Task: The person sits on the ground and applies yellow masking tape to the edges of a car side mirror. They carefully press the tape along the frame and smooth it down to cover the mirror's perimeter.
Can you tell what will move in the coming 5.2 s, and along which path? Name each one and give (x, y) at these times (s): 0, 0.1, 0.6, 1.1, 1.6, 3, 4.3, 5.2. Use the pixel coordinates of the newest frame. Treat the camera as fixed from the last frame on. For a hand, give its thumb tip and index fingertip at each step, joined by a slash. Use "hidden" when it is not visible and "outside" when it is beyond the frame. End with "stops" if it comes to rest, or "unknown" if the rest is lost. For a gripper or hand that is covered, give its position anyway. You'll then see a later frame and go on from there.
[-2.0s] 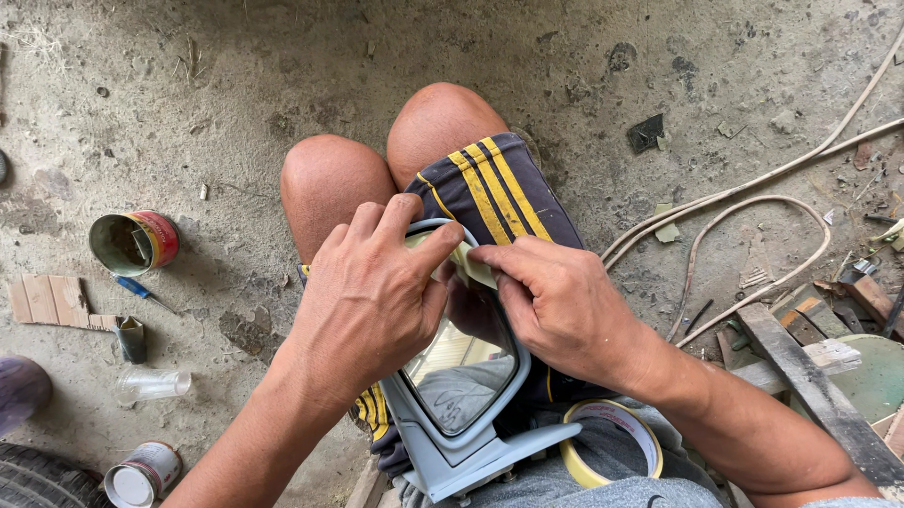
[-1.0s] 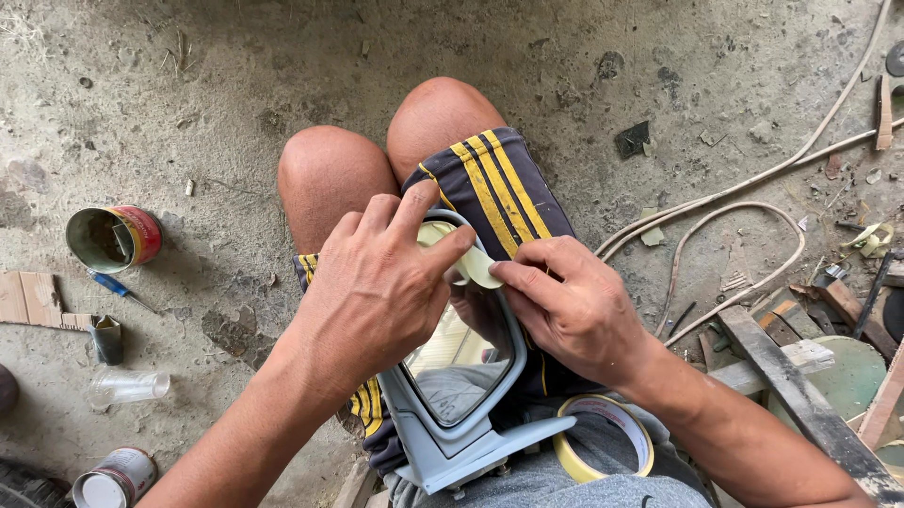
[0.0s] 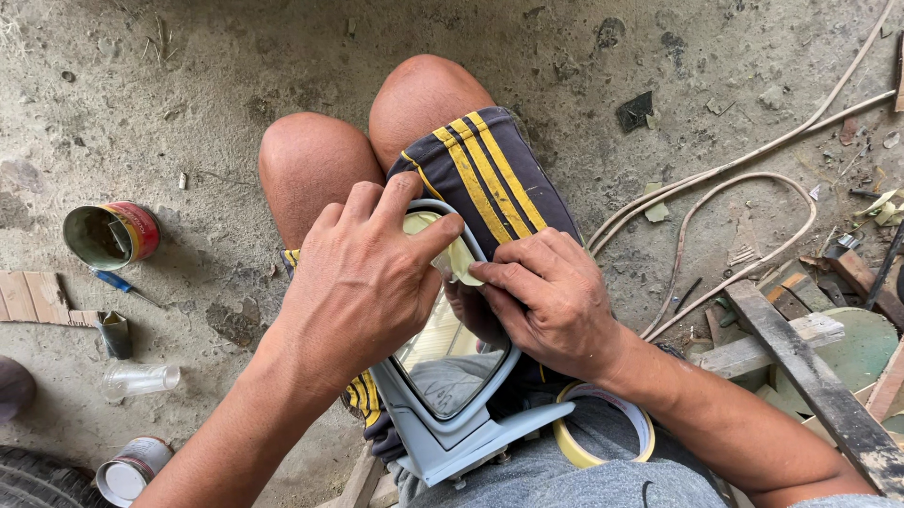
gray car side mirror: (441, 344) (442, 345) (442, 345) (441, 347) (440, 350) (425, 352) (417, 359) (414, 365)
strip of yellow masking tape: (456, 250) (458, 250) (456, 250) (452, 247) (433, 231) (394, 232) (403, 231) (405, 240)
left hand: (434, 268)/(452, 225) (434, 267)/(451, 228) (430, 273)/(450, 232) (435, 279)/(455, 253) (419, 260)/(433, 244) (357, 256)/(368, 222) (339, 250)/(361, 220) (310, 248)/(344, 219)
right hand: (481, 280)/(473, 271) (482, 280)/(475, 271) (480, 289)/(471, 272) (502, 304)/(485, 269) (466, 278)/(444, 231) (439, 269)/(421, 209) (411, 257)/(372, 230) (357, 300)/(334, 255)

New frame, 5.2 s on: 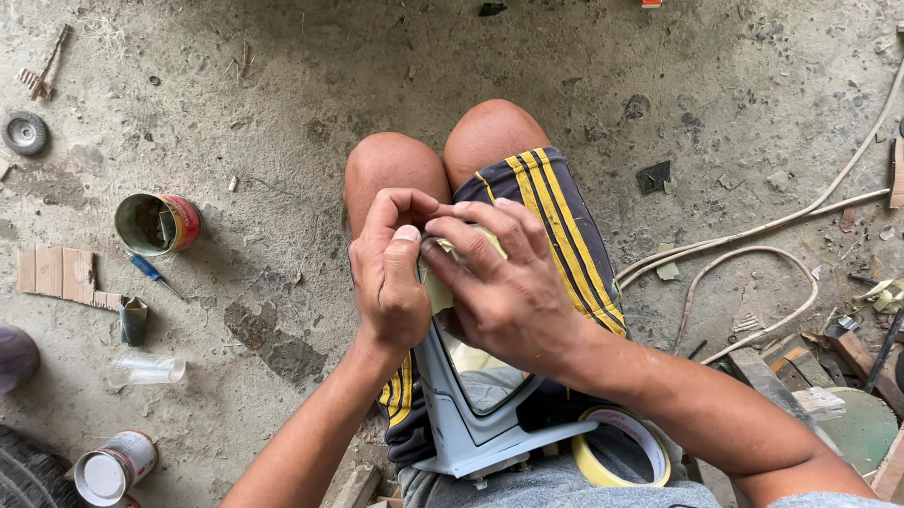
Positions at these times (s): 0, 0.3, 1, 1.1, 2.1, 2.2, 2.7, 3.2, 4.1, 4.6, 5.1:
gray car side mirror: (477, 349) (474, 353) (480, 344) (482, 342) (484, 343) (485, 345) (484, 349) (482, 352) (450, 361) (433, 365) (424, 370)
left hand: (408, 233)/(434, 215) (408, 232)/(434, 214) (448, 238)/(454, 218) (447, 233)/(455, 216) (435, 236)/(453, 220) (436, 237)/(454, 221) (435, 237)/(453, 220) (437, 238)/(454, 220) (432, 243)/(443, 221) (430, 245)/(439, 225) (429, 244)/(436, 228)
right hand: (430, 287)/(420, 244) (429, 285)/(412, 248) (532, 244)/(489, 222) (525, 249)/(484, 224) (549, 269)/(500, 240) (551, 277)/(503, 245) (552, 266)/(508, 240) (520, 225)/(506, 197) (496, 226)/(491, 221) (499, 227)/(486, 218) (488, 231)/(476, 221)

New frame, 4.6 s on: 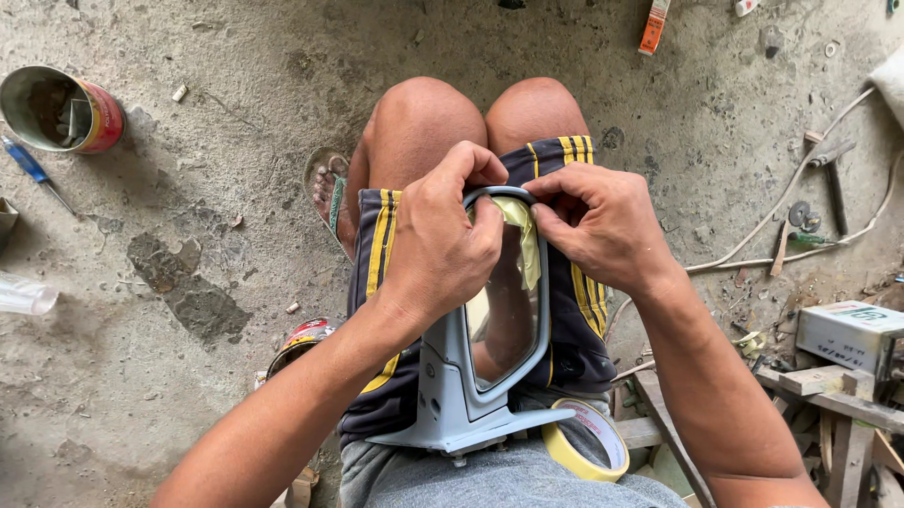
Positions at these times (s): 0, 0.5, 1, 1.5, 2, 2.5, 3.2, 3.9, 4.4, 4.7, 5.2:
gray car side mirror: (484, 320) (469, 325) (474, 321) (502, 326) (525, 359) (559, 423) (627, 422) stops
roll of yellow masking tape: (585, 439) (585, 439) (585, 439) (585, 439) (585, 439) (608, 462) (598, 309) (588, 273) (608, 255) (633, 242) (630, 260)
left hand: (481, 202)/(502, 182) (480, 201)/(497, 184) (479, 201)/(499, 184) (484, 201)/(504, 181) (487, 201)/(508, 184) (457, 243)/(467, 203) (513, 325)/(503, 246) (634, 352)/(656, 332) (616, 320)/(627, 298) (647, 297)/(641, 295) (608, 345)/(597, 344)
right hand: (537, 204)/(527, 192) (527, 205)/(519, 192) (547, 232)/(528, 206) (561, 305)/(542, 267) (562, 324)/(536, 285) outside/(626, 502) (638, 366)/(613, 365) (610, 354)/(598, 266) (604, 333)/(604, 245) (622, 319)/(611, 234) (625, 305)/(627, 257)

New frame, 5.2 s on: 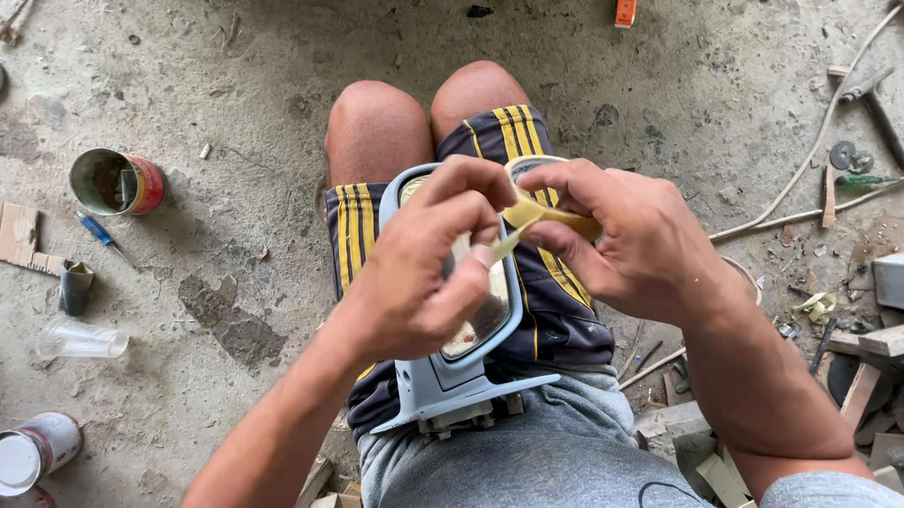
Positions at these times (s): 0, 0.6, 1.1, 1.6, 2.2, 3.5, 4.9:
roll of yellow masking tape: (551, 198) (577, 214) (665, 186) (742, 178) (590, 377) (578, 376) (578, 376)
strip of yellow masking tape: (511, 238) (459, 253) (484, 222) (664, 235) (385, 277) (505, 153) (508, 180)
left hand: (486, 256)/(478, 258) (357, 246)/(375, 265) (338, 246)/(342, 242) (674, 234)/(648, 249) (393, 294)/(376, 247) (438, 235)/(381, 179) (516, 266)/(502, 255)
right hand: (531, 232)/(526, 186) (588, 252)/(560, 207) (630, 204)/(627, 195) (677, 227)/(665, 229) (583, 429)/(577, 408) (473, 200)/(496, 175) (504, 165)/(471, 145)

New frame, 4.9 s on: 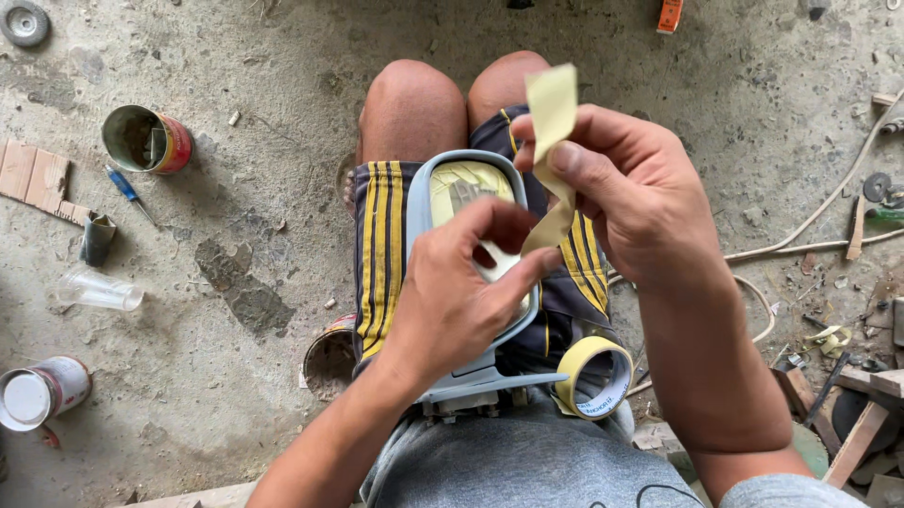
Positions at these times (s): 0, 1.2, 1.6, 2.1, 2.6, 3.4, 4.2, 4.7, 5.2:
strip of yellow masking tape: (555, 167) (469, 326) (469, 323) (469, 321) (466, 315) stops
left hand: (552, 254)/(539, 242) (485, 386)/(477, 398) (482, 385)/(475, 396) (482, 380)/(475, 390) (482, 379)/(475, 389) (486, 385)/(479, 397) (488, 385)/(478, 396) (500, 394)/(492, 392) (501, 393)/(493, 389)
right hand: (554, 150)/(521, 127) (445, 233)/(445, 225) (442, 230)/(446, 229) (437, 226)/(445, 229) (433, 216)/(456, 208) (471, 278)/(447, 255) (484, 332)/(459, 305) (481, 252)/(466, 223) (480, 312)/(487, 304)

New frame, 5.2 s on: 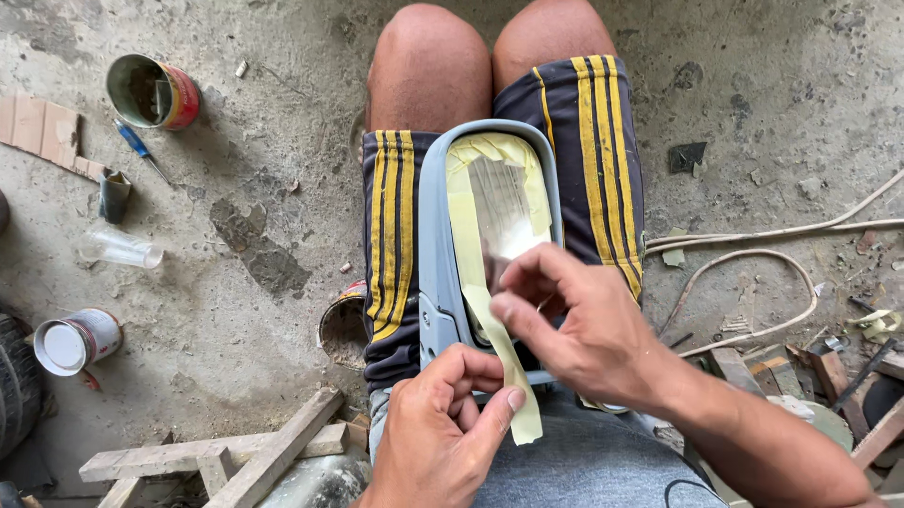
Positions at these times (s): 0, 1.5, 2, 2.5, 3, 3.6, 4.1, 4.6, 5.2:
strip of yellow masking tape: (482, 303) (473, 298) (470, 289) (470, 290) (472, 294) (474, 294) (474, 292) (499, 349) (478, 292)
left hand: (516, 394)/(507, 388) (448, 251)/(416, 198) (466, 282)/(411, 193) (465, 313)/(414, 195) (469, 331)/(411, 193) (473, 329)/(415, 194) (478, 330)/(415, 197) (474, 340)/(484, 331) (454, 337)/(478, 341)
right hand: (496, 307)/(505, 297) (473, 324)/(509, 312) (474, 321)/(507, 309) (479, 341)/(508, 321) (479, 347)/(507, 324) (498, 369)/(501, 359) (508, 358)/(519, 365) (507, 364)/(514, 370) (503, 361)/(522, 371)

